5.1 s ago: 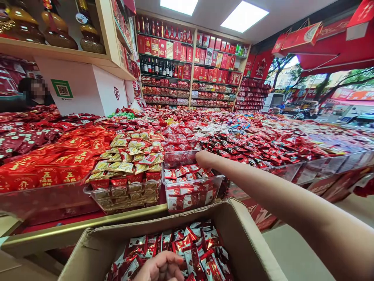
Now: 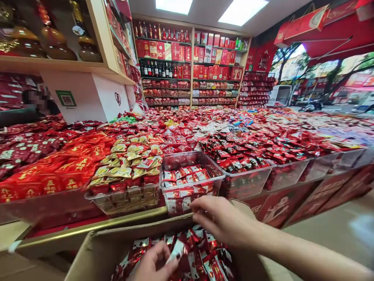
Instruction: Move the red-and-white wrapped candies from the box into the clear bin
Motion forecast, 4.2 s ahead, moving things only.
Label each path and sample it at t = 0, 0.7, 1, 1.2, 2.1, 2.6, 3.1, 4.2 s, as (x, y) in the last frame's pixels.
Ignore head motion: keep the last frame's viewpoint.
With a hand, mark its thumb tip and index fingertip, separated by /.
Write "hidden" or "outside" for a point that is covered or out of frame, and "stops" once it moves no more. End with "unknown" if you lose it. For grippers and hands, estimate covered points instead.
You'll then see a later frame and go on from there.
red-and-white wrapped candy: hidden hidden hidden hidden (172, 268) (170, 248) (170, 245) (175, 243)
right hand: (198, 213)/(192, 210) (175, 230)/(184, 242) (189, 243)/(192, 248) (203, 260)/(204, 260) (174, 274)/(183, 267) (175, 240)/(179, 245) (177, 236)/(178, 226) (180, 230)/(182, 238)

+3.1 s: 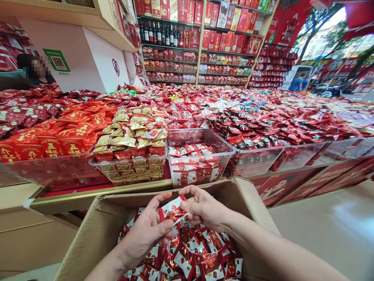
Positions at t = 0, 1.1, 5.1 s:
left hand: (176, 220)/(169, 197) (171, 209)/(181, 204) unknown
right hand: (181, 204)/(181, 195) (184, 198)/(185, 205) (173, 140)/(176, 140)

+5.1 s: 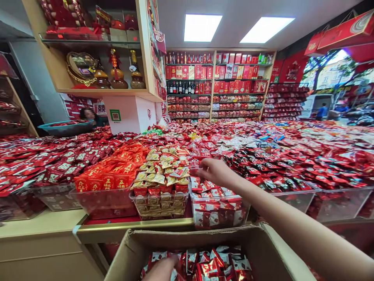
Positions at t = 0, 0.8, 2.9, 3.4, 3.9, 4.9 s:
red-and-white wrapped candy: hidden hidden hidden hidden (179, 256) (201, 253)
right hand: (200, 177)/(202, 177) (206, 244)/(207, 251) (195, 185)/(190, 176) (196, 178)/(198, 178) (208, 228)/(207, 231) (208, 237)/(204, 235)

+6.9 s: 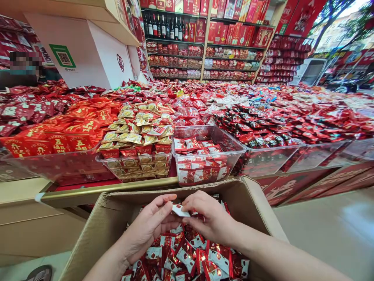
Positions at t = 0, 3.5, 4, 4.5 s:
red-and-white wrapped candy: (181, 210) (174, 133) (175, 140) hidden
right hand: (187, 222)/(183, 213) (177, 143)/(179, 141) (178, 146)/(178, 143) (179, 132)/(180, 133)

